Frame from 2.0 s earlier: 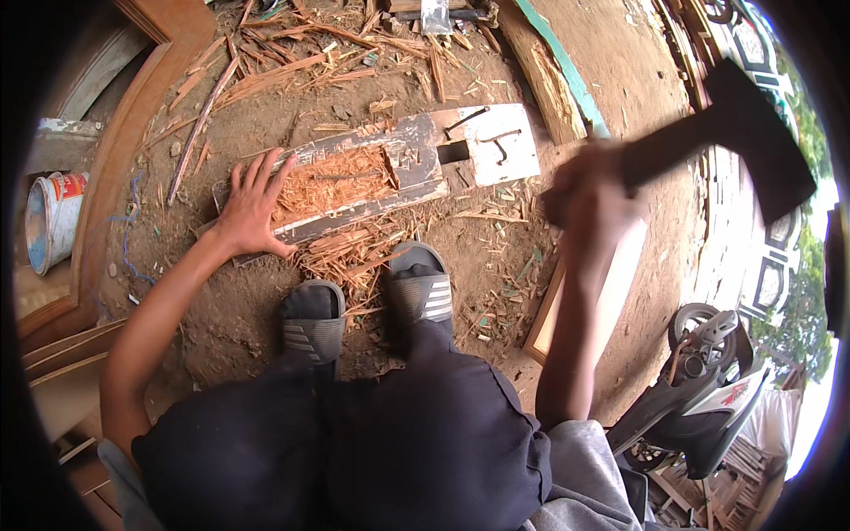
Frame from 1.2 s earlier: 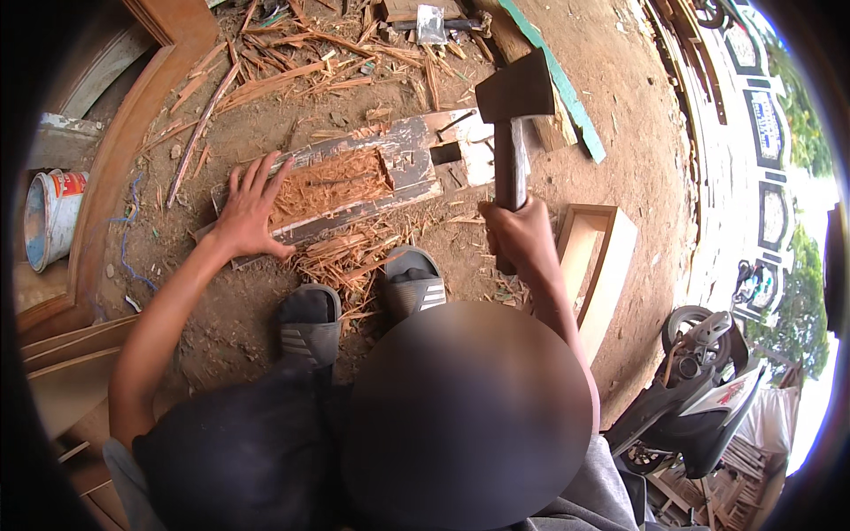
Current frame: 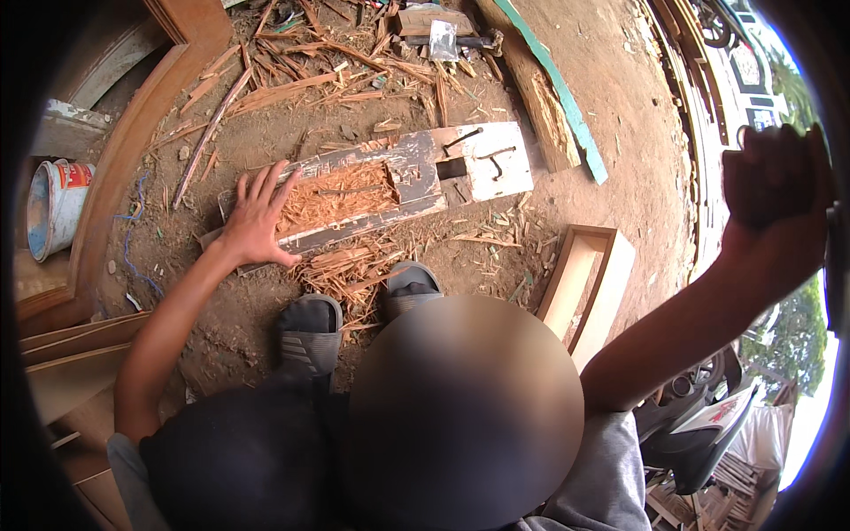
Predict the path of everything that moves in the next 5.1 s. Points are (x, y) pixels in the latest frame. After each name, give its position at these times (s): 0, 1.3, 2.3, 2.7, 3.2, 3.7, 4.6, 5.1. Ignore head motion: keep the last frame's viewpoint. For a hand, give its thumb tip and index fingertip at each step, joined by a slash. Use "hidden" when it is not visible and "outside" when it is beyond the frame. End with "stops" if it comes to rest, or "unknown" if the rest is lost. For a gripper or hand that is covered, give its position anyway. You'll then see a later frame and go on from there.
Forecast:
hatchet with wooden handle: (770, 179) (817, 218) (576, 130) (486, 231) (489, 245) (500, 244) (506, 240) (503, 221)
worn painted wooden plank: (385, 186) (379, 180) (381, 177) (389, 172) (389, 158) stops
long rusty nail: (332, 194) (332, 194) (332, 194) (332, 194) (395, 176) (422, 183) (496, 170) hidden
left hand: (288, 264)/(295, 169) (290, 260)/(294, 167) (296, 255)/(301, 163) (301, 243)/(298, 162) (322, 192)/(333, 178) (318, 181)/(334, 172) (415, 187)/(414, 185) (358, 216)/(367, 207)

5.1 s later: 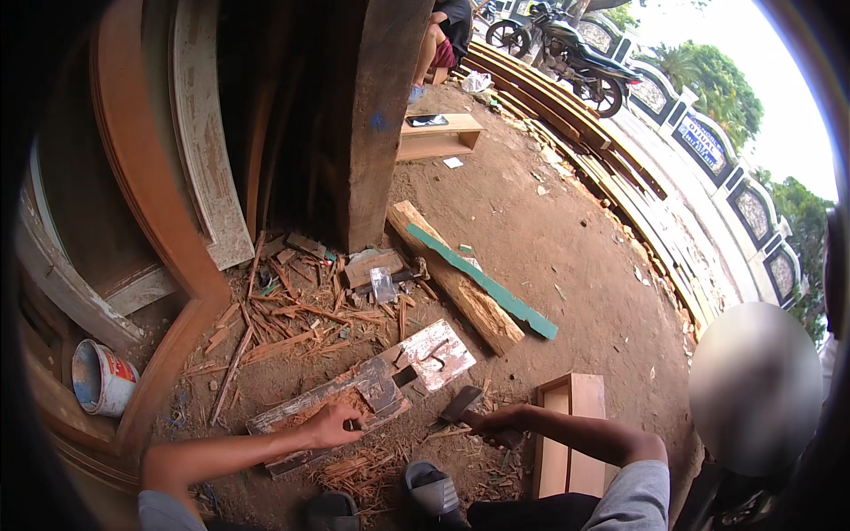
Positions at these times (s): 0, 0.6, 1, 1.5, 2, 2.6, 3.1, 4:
hatchet with wooden handle: (470, 414) (472, 436) (472, 436) (472, 436) (485, 430) (475, 431) (477, 429) (536, 334)
long rusty nail: hidden hidden hidden (417, 437) (458, 376) (483, 336) stops
left hand: (358, 435)/(364, 428) (369, 441)/(370, 434) (377, 451)/(380, 443) (412, 448)/(412, 442) (458, 369)/(453, 370) (483, 328)/(482, 323) (484, 332)/(480, 327) (476, 349)/(477, 343)
right hand: (468, 434)/(479, 437) outside outside (453, 419)/(447, 438) (488, 463)/(503, 450) (473, 455)/(466, 460) (479, 451)/(466, 453) (523, 347)/(527, 354)

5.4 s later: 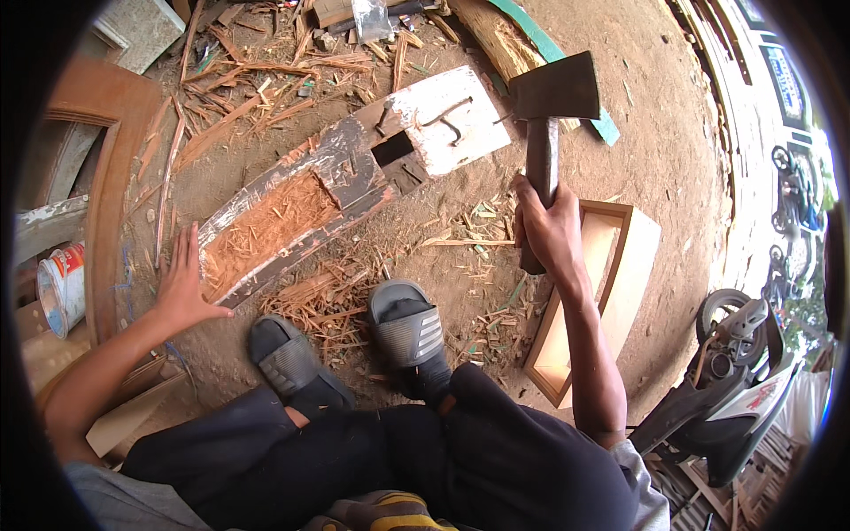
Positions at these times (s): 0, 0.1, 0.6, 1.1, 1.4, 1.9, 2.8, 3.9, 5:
hatchet with wooden handle: (543, 139) (549, 131) (643, 108) (782, 201) (545, 157) (800, 125) (755, 139) (523, 170) (586, 138)
right hand: (520, 181)/(524, 201) (530, 174)/(528, 198) (565, 148)/(564, 167) (786, 121)/(754, 108) (519, 211)/(526, 226) (725, 99)/(709, 120) (723, 154)/(699, 158) (496, 209)/(498, 214) (540, 183)/(542, 188)

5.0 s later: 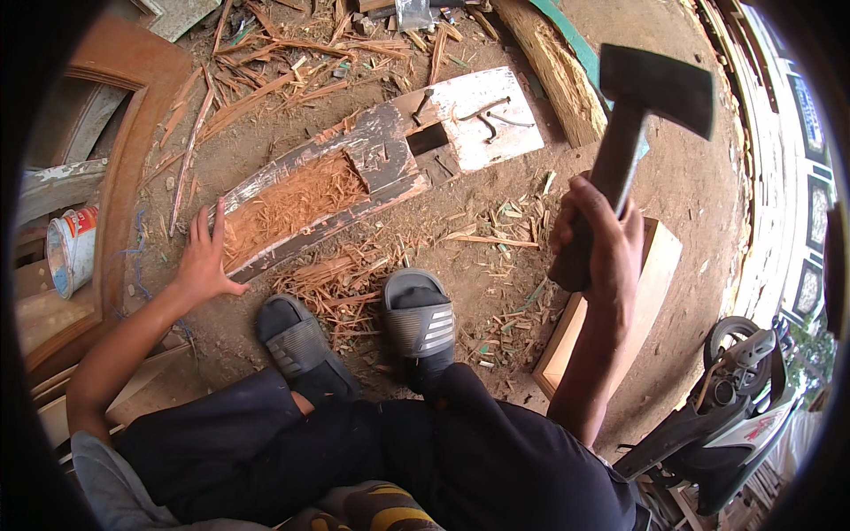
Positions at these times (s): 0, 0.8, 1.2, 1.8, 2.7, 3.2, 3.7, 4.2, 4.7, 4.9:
hatchet with wooden handle: (622, 143) (704, 128) (576, 169) (599, 161) (544, 150) (539, 164) (555, 172) stops
worn painted wooden plank: (365, 169) (363, 172) (367, 171) (367, 172) (366, 174) (364, 171) (385, 161) stops
long rusty nail: (510, 121) (510, 121) (510, 121) (510, 121) (510, 121) (510, 121) (510, 121) (522, 132) (512, 141) (516, 146)
right hand: (573, 183)/(573, 188) (657, 148)/(644, 168) (542, 210)/(545, 220) (547, 195)/(547, 209) (507, 194)/(510, 212) (507, 201)/(505, 219) (521, 197)/(521, 207) (530, 196)/(528, 204) (522, 197)/(518, 204) (520, 195)/(523, 209)

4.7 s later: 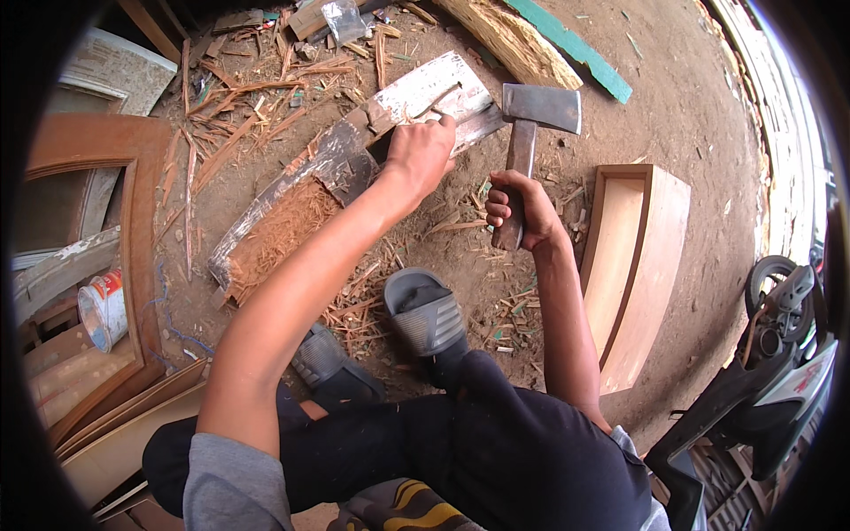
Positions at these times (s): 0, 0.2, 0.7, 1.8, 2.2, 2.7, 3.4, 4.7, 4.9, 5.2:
hatchet with wooden handle: (523, 143) (522, 144) (523, 142) (722, 103) (439, 162) (544, 188) (560, 148) (550, 161) (545, 170) (569, 134)
worn painted wooden plank: (336, 175) (336, 175) (336, 175) (347, 184) (355, 183) (367, 185) (348, 181) (360, 193) (358, 189) (354, 189)
long rusty nail: (462, 121) (467, 125) (478, 125) (451, 135) stops
left hand: (448, 163)/(435, 134) (446, 157)/(438, 141) (445, 157)/(452, 146) (255, 322)/(222, 247) (253, 319)/(224, 240) (257, 321)/(227, 241) (344, 257)/(351, 199) (274, 307)/(233, 239) (272, 303)/(233, 236) (278, 310)/(231, 248)
right hand: (496, 173)/(495, 181) (494, 172)/(501, 186) (494, 174)/(499, 185) (618, 107)/(601, 134) (437, 222)/(455, 236) (493, 225)/(501, 236) (527, 194)/(532, 208) (519, 199)/(521, 207) (518, 199)/(519, 209) (543, 175)/(541, 188)

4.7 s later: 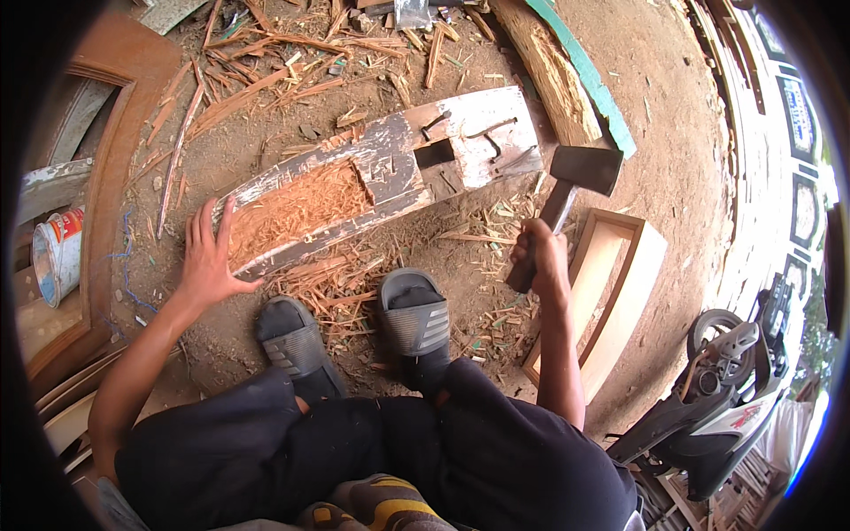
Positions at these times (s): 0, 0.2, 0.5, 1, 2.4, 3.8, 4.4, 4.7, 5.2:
hatchet with wooden handle: (563, 196) (556, 203) (597, 182) (673, 194) (532, 172) (516, 175) (469, 196) (308, 280) (305, 278)
worn painted wooden plank: (372, 182) (372, 177) (367, 176) (355, 171) (360, 176) (356, 180) (356, 179) (358, 173) (367, 169)
left hand: (251, 285)/(224, 200) (250, 280)/(227, 197) (256, 289)/(220, 211) (259, 297)/(216, 224) (261, 295)/(218, 221) (416, 117)/(408, 84) (267, 308)/(224, 226) (268, 278)/(227, 225) (276, 263)/(235, 214)
right hand: (528, 223)/(528, 231) (526, 222)/(524, 231) (567, 210)/(560, 220) (589, 179)/(582, 199) (488, 208)/(492, 221) (482, 209)/(481, 228) (491, 237)/(502, 233) (368, 229)/(380, 225) (378, 241)/(384, 236)

